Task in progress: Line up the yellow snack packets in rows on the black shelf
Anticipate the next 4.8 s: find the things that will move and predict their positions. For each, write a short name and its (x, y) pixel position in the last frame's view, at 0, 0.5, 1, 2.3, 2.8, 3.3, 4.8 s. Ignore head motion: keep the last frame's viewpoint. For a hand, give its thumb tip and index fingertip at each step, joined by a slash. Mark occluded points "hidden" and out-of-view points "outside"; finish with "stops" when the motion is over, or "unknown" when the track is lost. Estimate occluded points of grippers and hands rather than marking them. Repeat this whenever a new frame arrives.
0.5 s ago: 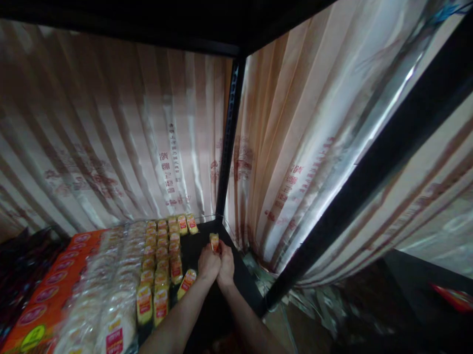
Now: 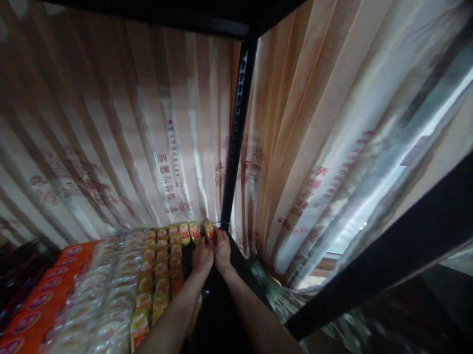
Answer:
left hand: (207, 244)/(207, 238) (202, 243)/(202, 236) (201, 244)/(202, 238) outside unknown
right hand: (212, 238)/(212, 228) (206, 235)/(205, 228) (205, 234)/(202, 232) outside outside outside (228, 268)/(228, 257)

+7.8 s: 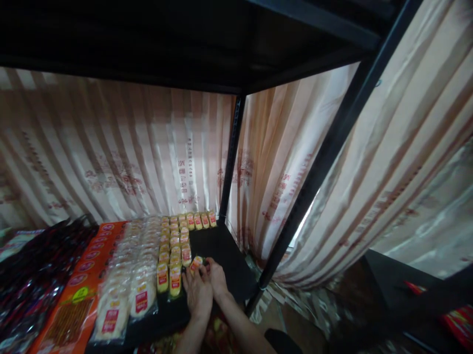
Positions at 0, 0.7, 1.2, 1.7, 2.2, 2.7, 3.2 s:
yellow snack packet with red label: (196, 265) (217, 250) (225, 220) (220, 215) stops
left hand: (201, 278)/(202, 269) (214, 255)/(212, 250) (221, 226)/(220, 222) (213, 228)/(217, 220) (212, 228)/(216, 221) (211, 229)/(216, 220) (216, 231)/(219, 224)
right hand: (203, 267)/(204, 261) (218, 256)/(217, 248) (225, 227)/(228, 220) (221, 221)/(222, 215) (220, 223)/(220, 216) (220, 226)/(218, 217) (221, 232)/(218, 221)

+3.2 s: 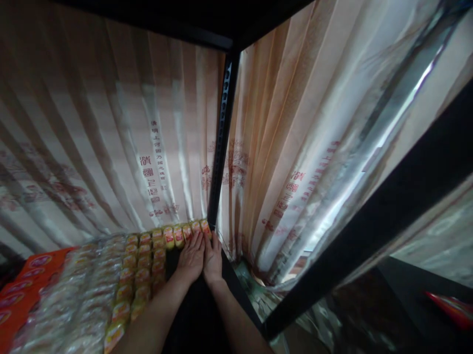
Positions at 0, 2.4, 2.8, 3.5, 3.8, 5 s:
yellow snack packet with red label: hidden outside outside (195, 333) (191, 298) (170, 246)
right hand: (209, 248)/(205, 233) outside outside (194, 339)/(198, 318) (190, 305)/(194, 293) unknown

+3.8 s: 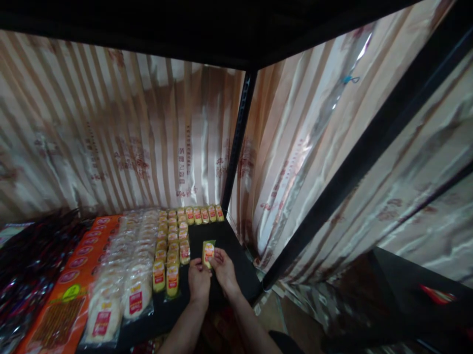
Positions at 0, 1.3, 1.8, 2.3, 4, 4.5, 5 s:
yellow snack packet with red label: (208, 254) (191, 223) stops
yellow snack packet with red label: hidden hidden hidden hidden hidden (221, 334) (223, 318)
left hand: (204, 265)/(203, 260) (197, 230)/(194, 227) unknown

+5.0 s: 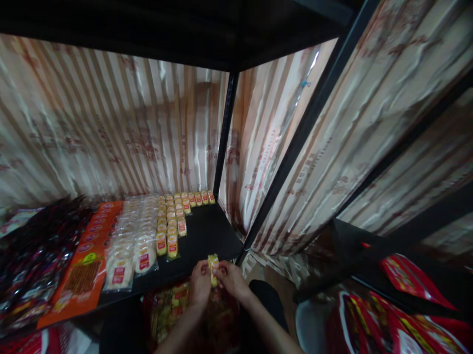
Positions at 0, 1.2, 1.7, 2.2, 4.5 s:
yellow snack packet with red label: (214, 268) (201, 212) (196, 201) (195, 200) (195, 204)
left hand: (207, 266)/(210, 261) (201, 217)/(200, 216) (197, 205)/(195, 205) (196, 208)/(198, 206) unknown
right hand: (215, 269)/(213, 272) (204, 218)/(202, 215) (200, 207)/(198, 203) (199, 208)/(197, 204) (217, 296)/(211, 284)

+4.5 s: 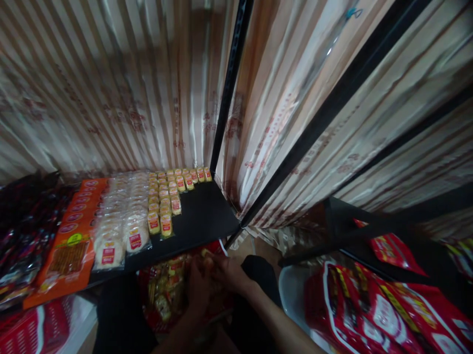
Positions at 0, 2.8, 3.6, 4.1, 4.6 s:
yellow snack packet with red label: (208, 258) (184, 189) stops
right hand: (213, 271)/(207, 260) (197, 210)/(193, 206) (214, 261)/(210, 258) unknown

